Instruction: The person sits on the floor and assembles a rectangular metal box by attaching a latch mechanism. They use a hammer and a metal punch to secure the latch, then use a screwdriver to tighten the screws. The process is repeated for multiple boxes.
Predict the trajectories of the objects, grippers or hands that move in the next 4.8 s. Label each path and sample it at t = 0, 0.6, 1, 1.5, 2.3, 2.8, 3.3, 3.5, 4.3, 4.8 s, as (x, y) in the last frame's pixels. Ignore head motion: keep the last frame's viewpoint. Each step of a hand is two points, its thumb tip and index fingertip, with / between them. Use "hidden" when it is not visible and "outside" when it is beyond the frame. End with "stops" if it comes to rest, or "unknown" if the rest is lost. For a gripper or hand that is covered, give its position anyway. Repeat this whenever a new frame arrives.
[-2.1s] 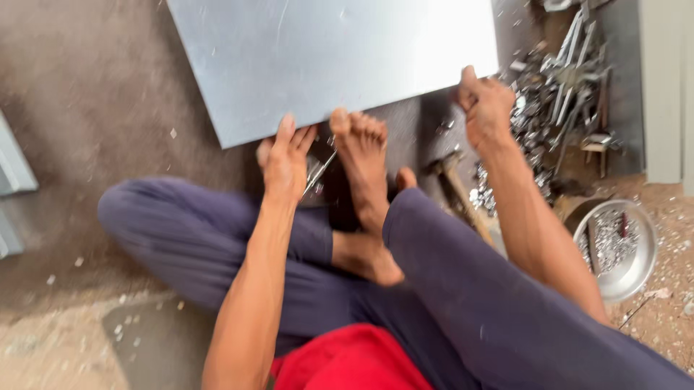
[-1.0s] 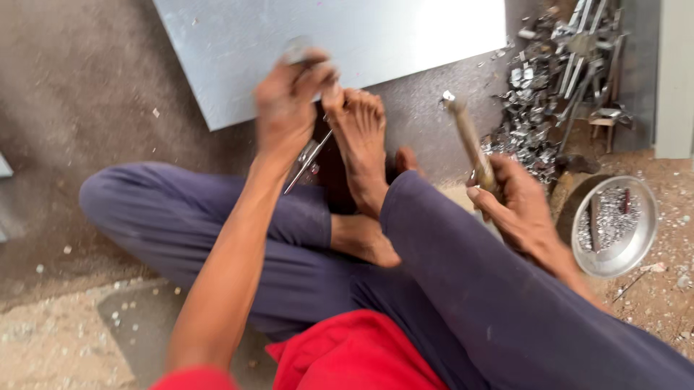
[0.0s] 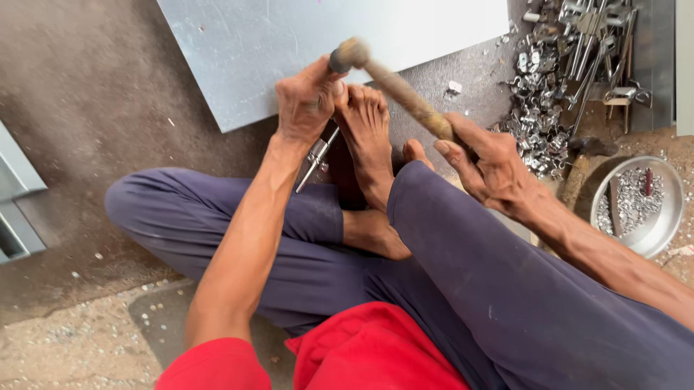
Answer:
wooden-handled ball-peen hammer: (403, 95) (437, 89) (493, 108) (439, 90) (491, 83) (468, 80) (442, 95) (509, 19) (380, 62) (458, 14)
round-headed metal punch: (337, 67) (339, 41) (354, 59) (315, 18) (365, 21) (370, 42) (377, 44) (251, 28) outside outside
left hand: (340, 66)/(342, 56) (345, 51)/(342, 35) (358, 66)/(355, 53) (344, 34)/(349, 30) (368, 31)/(369, 15) (374, 51)/(374, 39) (372, 46)/(376, 36) (256, 33)/(272, 23) outside (332, 11)/outside
right hand: (458, 147)/(456, 140) (465, 148)/(461, 129) (483, 152)/(480, 138) (463, 143)/(461, 129) (476, 124)/(479, 97) (491, 147)/(493, 121) (470, 146)/(467, 131) (481, 62)/(491, 64) (407, 113)/(410, 87) (457, 79)/(465, 91)

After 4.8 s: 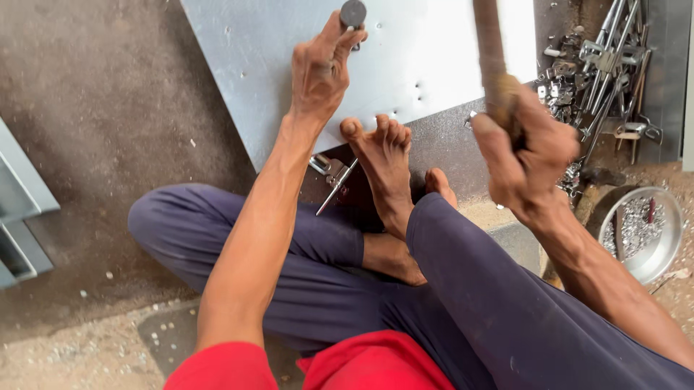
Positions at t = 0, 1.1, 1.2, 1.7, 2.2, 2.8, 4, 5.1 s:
wooden-handled ball-peen hammer: (491, 54) (434, 60) (477, 62) (480, 169) (469, 170) stops
round-headed metal punch: (354, 22) (375, 22) (362, 15) (342, 184) hidden hidden hidden hidden
curved shiny latch plate: hidden hidden hidden hidden (324, 164) (319, 179) (364, 131) (395, 127)
left hand: (358, 36)/(353, 17) (374, 35)/(372, 24) (372, 33)/(372, 24) (345, 184)/(342, 179) (336, 175)/(304, 137) (325, 188)/(320, 166) (366, 148)/(364, 132) (384, 142)/(384, 124)
right hand: (485, 115)/(493, 127) (455, 133)/(460, 134) (468, 128)/(473, 124) (495, 197)/(504, 184) (482, 110)/(478, 93) (520, 78)/(521, 77) (528, 59)/(527, 57) (405, 122)/(406, 111)

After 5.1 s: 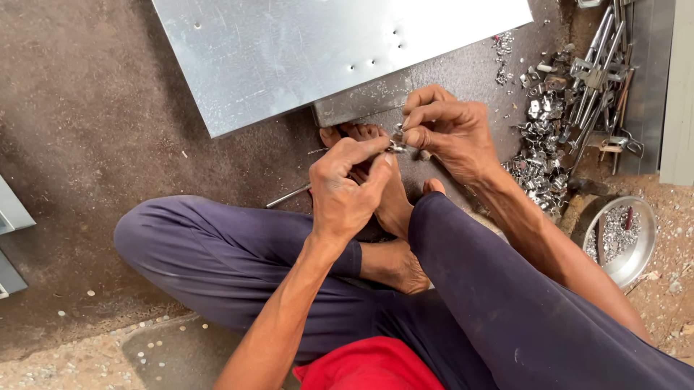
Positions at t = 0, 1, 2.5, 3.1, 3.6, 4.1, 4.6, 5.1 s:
rectangular sheet-metal box door: (325, 32) (325, 32) (257, 2) (268, 52) (246, 69) (259, 44) (272, 49) (275, 47)
wooden-handled ball-peen hammer: (463, 181) (463, 181) (463, 181) (463, 181) (463, 181) (463, 147) (397, 91) (421, 131)
grey rectangular metal block: (361, 101) (361, 101) (344, 93) hidden hidden (352, 92) stops
curved shiny latch plate: (396, 141) (361, 65) hidden hidden hidden hidden hidden hidden
left hand: (384, 156)/(385, 138) (357, 87)/(356, 73) (271, 29)/(283, 29) (340, 134)/(337, 135) (333, 134)/(326, 125) (331, 111)/(304, 88) (337, 110)/(311, 87) (339, 107)/(315, 89)
right hand: (405, 135)/(406, 124) (380, 65)/(374, 43) (337, 122)/(361, 51) (425, 86)/(426, 87) (428, 109)/(429, 108) (479, 191)/(478, 174) (397, 147)/(409, 146) (339, 168)/(338, 154)

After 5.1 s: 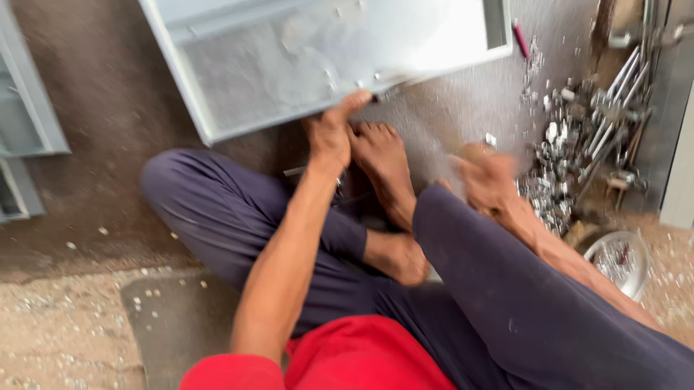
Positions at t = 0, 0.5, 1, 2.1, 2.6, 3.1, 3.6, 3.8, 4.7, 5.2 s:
rectangular sheet-metal box door: (325, 27) outside (373, 9) outside outside outside outside outside outside outside
wooden-handled ball-peen hammer: (445, 130) outside (481, 88) (473, 153) (465, 159) stops
small shiny latch bracket: (490, 140) (490, 140) (490, 140) (490, 140) (451, 111) (450, 105) (446, 116) (449, 118) (426, 30) outside
left hand: (368, 99)/(347, 79) (384, 75)/(380, 75) (368, 96)/(345, 69) (418, 122)/(416, 129) (441, 126)/(448, 108) (439, 123)/(438, 118) (435, 126)/(437, 114) (434, 125)/(436, 113) outside outside
right hand: (357, 157)/(359, 144) (442, 66)/(469, 57) (463, 171)/(457, 177) (481, 185)/(483, 184) (523, 122)/(529, 120) (458, 124)/(460, 118) (471, 117)/(473, 110) (456, 124)/(456, 117) (431, 45)/(434, 28) outside

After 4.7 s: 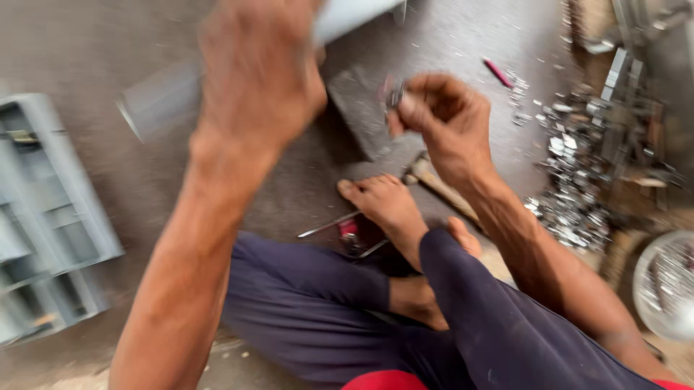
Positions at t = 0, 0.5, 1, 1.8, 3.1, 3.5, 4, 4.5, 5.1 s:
rectangular sheet-metal box door: (239, 49) (281, 43) (288, 53) (377, 50) (377, 99) (371, 105) (374, 90) (367, 78) (381, 32)
wooden-handled ball-peen hammer: (445, 193) (445, 193) (445, 193) hidden (443, 167) (465, 162) (465, 158) (492, 195) hidden
grey rectangular metal block: (363, 114) (363, 114) (363, 114) hidden hidden hidden hidden hidden (364, 149)
small shiny latch bracket: (393, 94) outside hidden hidden hidden hidden hidden hidden hidden
left hand: (309, 71)/(292, 19) (269, 27)/(251, 7) (313, 7)/(288, 8) (353, 122)/(357, 119) (386, 169)/(389, 160) (386, 176)/(366, 159) (383, 178)/(365, 157) (380, 163)/(384, 151) (338, 76)/(341, 86)
right hand: (405, 102)/(406, 85) outside (336, 28)/outside (402, 105)/(404, 110) (481, 217)/(479, 217) (454, 220)/(468, 209) (481, 209)/(482, 217) (515, 221)/(530, 219) (370, 163)/(362, 126)

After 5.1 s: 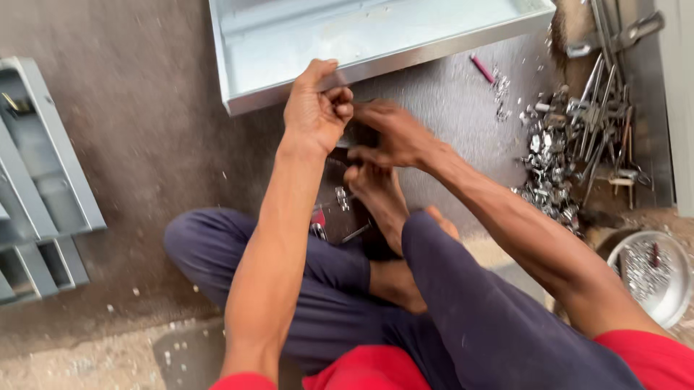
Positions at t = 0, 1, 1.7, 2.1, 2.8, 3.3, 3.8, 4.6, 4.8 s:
rectangular sheet-metal box door: (374, 22) (384, 57) (391, 72) (385, 71) (388, 23) (392, 79) (379, 97) (366, 84) (366, 84)
wooden-handled ball-peen hammer: hidden (455, 176) (603, 185) (640, 211) (446, 161) hidden hidden (470, 189) (470, 189)
latch bolt rod with hasp: (325, 208) (325, 208) (325, 208) (325, 208) (325, 208) (325, 208) (300, 204) (234, 143) (307, 184)
left hand: (330, 62)/(333, 73) (302, 86)/(293, 98) (309, 109)/(277, 105) (308, 112)/(277, 107) (362, 121)/(345, 73) (262, 83)/(289, 115) (303, 191)/(303, 174) (237, 128)/(236, 124) (303, 166)/(306, 161)
right hand: (358, 151)/(352, 113) (486, 210)/(500, 193) (439, 206)/(441, 203) (461, 206)/(461, 208) (467, 193)/(476, 183) (417, 188)/(416, 179) (436, 198)/(435, 196) (502, 108)/(503, 106) (503, 109)/(505, 112)

